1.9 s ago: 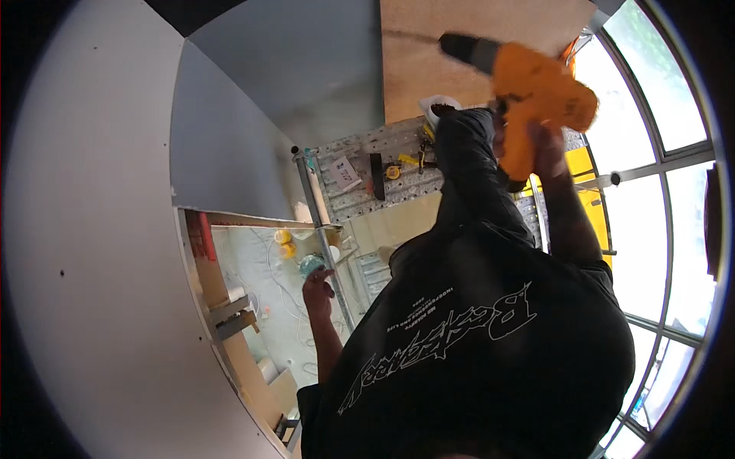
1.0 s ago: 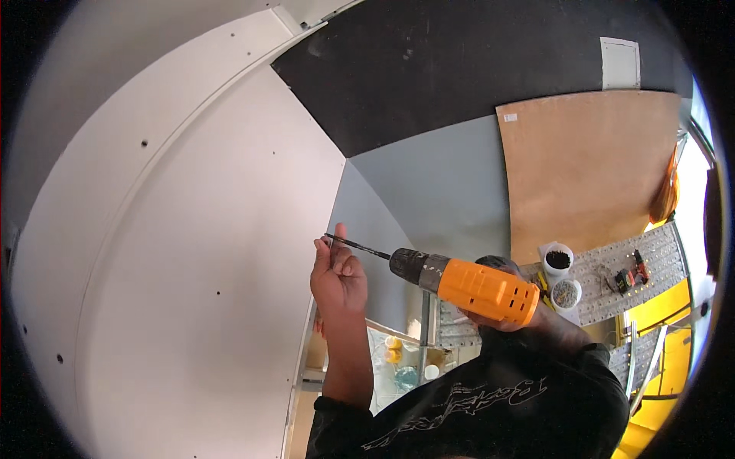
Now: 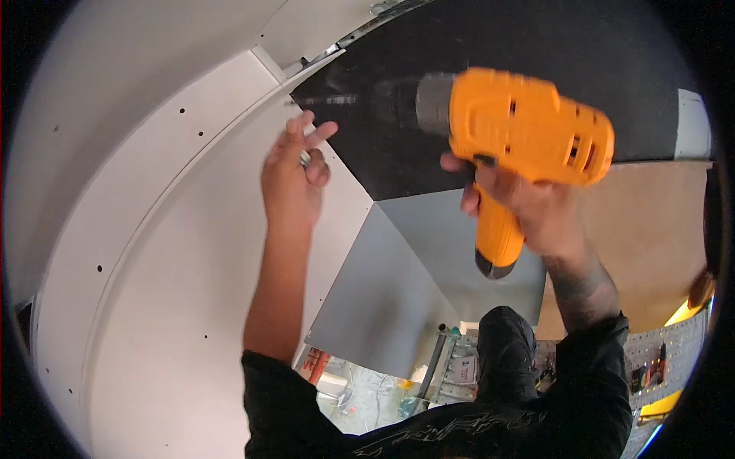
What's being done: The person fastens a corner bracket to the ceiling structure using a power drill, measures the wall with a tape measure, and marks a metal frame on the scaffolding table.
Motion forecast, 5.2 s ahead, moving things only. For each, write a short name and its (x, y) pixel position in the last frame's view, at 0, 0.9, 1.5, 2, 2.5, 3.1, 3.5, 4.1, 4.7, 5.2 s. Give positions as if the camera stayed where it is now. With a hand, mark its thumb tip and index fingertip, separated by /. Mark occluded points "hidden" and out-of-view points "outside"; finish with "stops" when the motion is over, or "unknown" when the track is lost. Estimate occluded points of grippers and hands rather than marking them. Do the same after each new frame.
orange cordless drill: (505, 132) (399, 28) (402, 22) (401, 24) (400, 17) (394, 20) (371, 29) (381, 35) (389, 38) (388, 41)
small metal corner bracket: (305, 161) hidden hidden hidden hidden hidden hidden hidden hidden (234, 41)
small black screw: (289, 103) (338, 24) (335, 27) (323, 33) (316, 36) (312, 39) (297, 44) (283, 48) (274, 48) (273, 48)
left hand: (295, 118)/(311, 115) (240, 40)/(218, 55) (235, 44)/(217, 57) (241, 44)/(217, 52) (240, 44)/(222, 50) (242, 44)/(226, 54) (230, 48)/(212, 55) (240, 44)/(218, 50) (250, 53)/(258, 48) (232, 39)/(233, 25)
right hand: (487, 172)/(470, 135) (396, 3)/(395, 11) outside/(389, 0) outside outside outside/(375, 2) outside/(351, 1) (361, 18)/(356, 21) (367, 20)/(364, 22) (362, 26)/(359, 28)

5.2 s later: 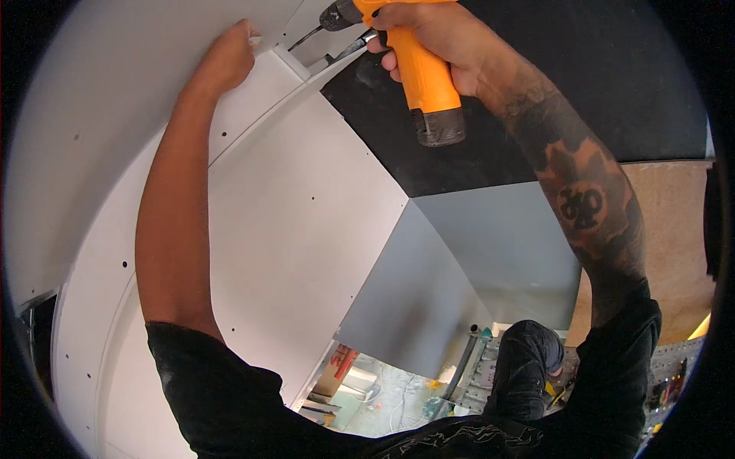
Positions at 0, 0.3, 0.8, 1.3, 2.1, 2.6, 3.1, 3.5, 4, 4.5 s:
orange cordless drill: (408, 34) (407, 43) (405, 44) (401, 45) (410, 54) stops
small metal corner bracket: (256, 42) (261, 42) (268, 46) (257, 50) (270, 51) stops
small black screw: (291, 48) (301, 46) (312, 44) (315, 40) (339, 41) (333, 41) (336, 40) stops
left hand: (254, 41)/(254, 27) (257, 41)/(255, 39) (252, 47)/(255, 48) (241, 49)/(235, 53) (259, 46)/(253, 53) (266, 49)/(271, 60) (258, 46)/(266, 58) (266, 43)/(271, 54) stops
right hand: (379, 21)/(377, 23) (385, 31)/(381, 28) (386, 34)/(388, 32) (388, 36)/(392, 35) (400, 40)/(404, 39) (399, 42)/(405, 42) (396, 44)/(403, 40) (398, 42)/(404, 40) (404, 45)/(410, 42) (407, 49)/(410, 44)

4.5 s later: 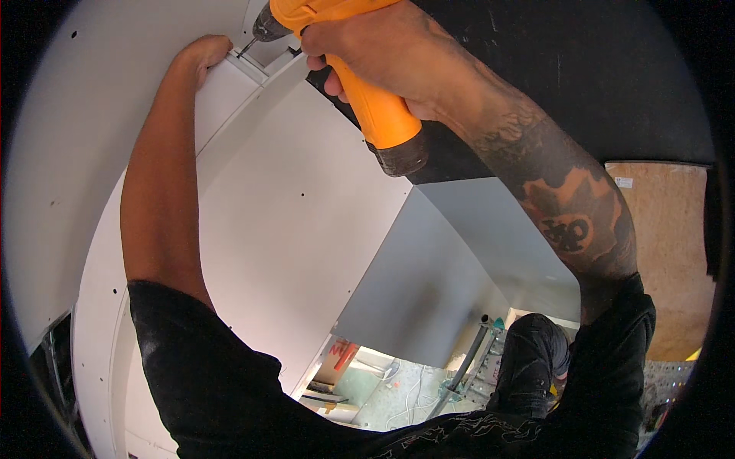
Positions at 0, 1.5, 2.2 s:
right hand: (323, 42)/(340, 30) (310, 28)/(340, 19) (303, 33)/(329, 31)

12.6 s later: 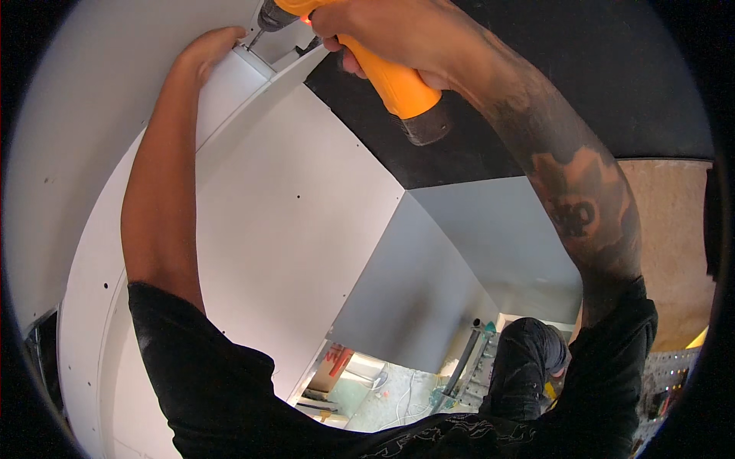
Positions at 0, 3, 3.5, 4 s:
small metal corner bracket: (243, 42) hidden hidden (191, 56)
left hand: (244, 29)/(247, 44) (231, 42)/(240, 51) (218, 34)/(210, 37) (180, 43)/(196, 41)

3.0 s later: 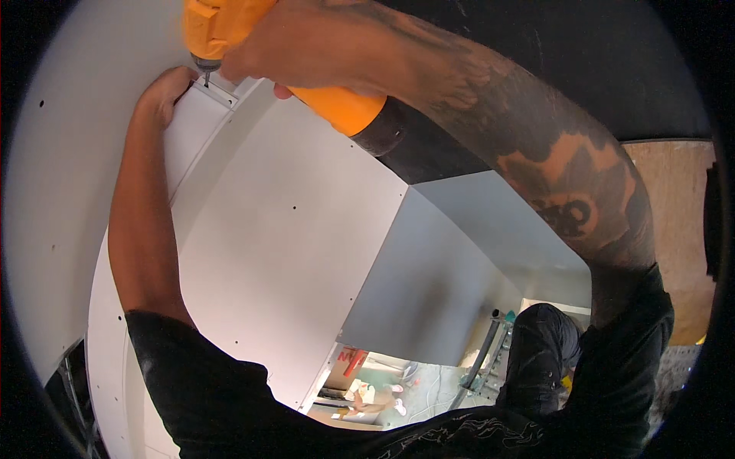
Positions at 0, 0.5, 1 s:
left hand: (197, 73)/(209, 79) (184, 68)/(179, 70) (138, 98)/(155, 89)

